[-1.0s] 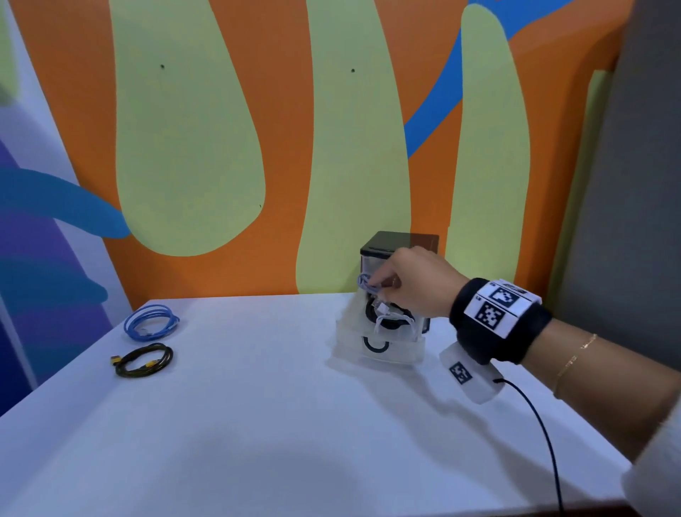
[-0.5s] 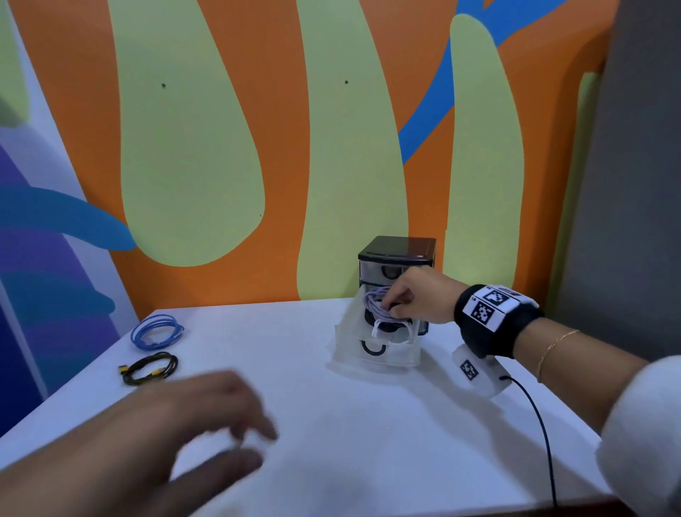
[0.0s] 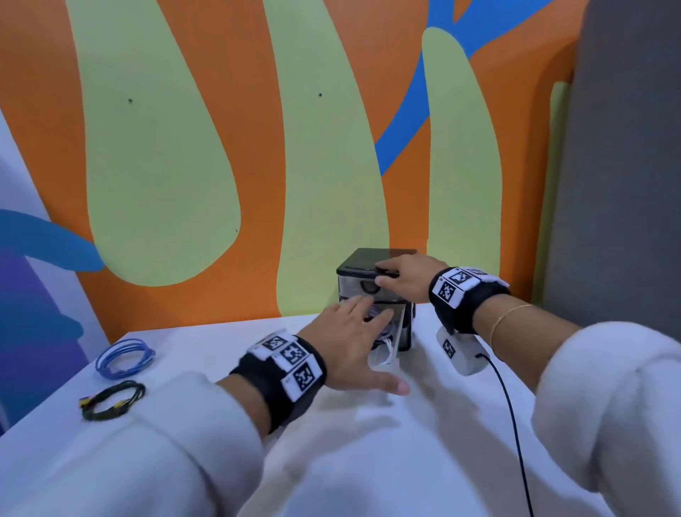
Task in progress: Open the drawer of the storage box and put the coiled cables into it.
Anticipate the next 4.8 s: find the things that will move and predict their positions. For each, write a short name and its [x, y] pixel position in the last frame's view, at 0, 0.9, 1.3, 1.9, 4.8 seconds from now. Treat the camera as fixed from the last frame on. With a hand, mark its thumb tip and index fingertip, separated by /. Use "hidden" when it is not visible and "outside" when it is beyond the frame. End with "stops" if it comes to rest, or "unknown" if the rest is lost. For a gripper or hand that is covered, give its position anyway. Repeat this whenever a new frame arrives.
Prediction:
translucent plastic drawer with black handle: [375, 336] [379, 323] [378, 315] stops
left hand: [406, 385]/[387, 308] [405, 345]/[389, 316] [386, 320]/[390, 321] [388, 302]/[369, 309] unknown

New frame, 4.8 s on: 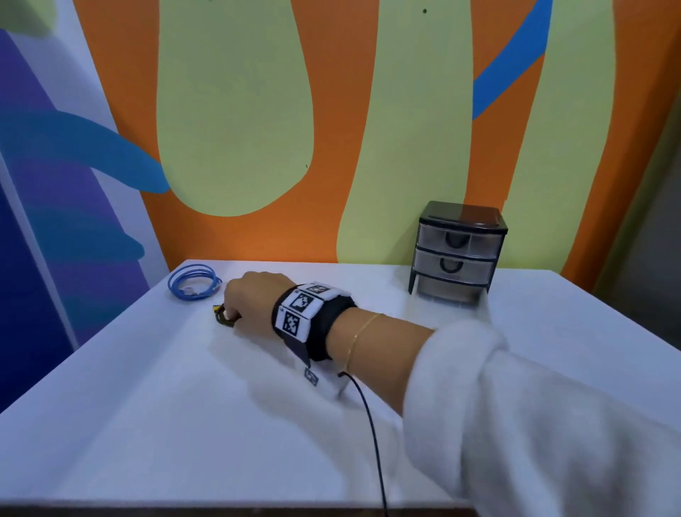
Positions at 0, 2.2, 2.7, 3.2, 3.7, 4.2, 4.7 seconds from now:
translucent plastic drawer with black handle: [449, 300] [449, 300] [449, 300] [449, 300] [454, 322] [453, 306] [460, 302]
coiled blue cable: [195, 282] hidden hidden [468, 306] stops

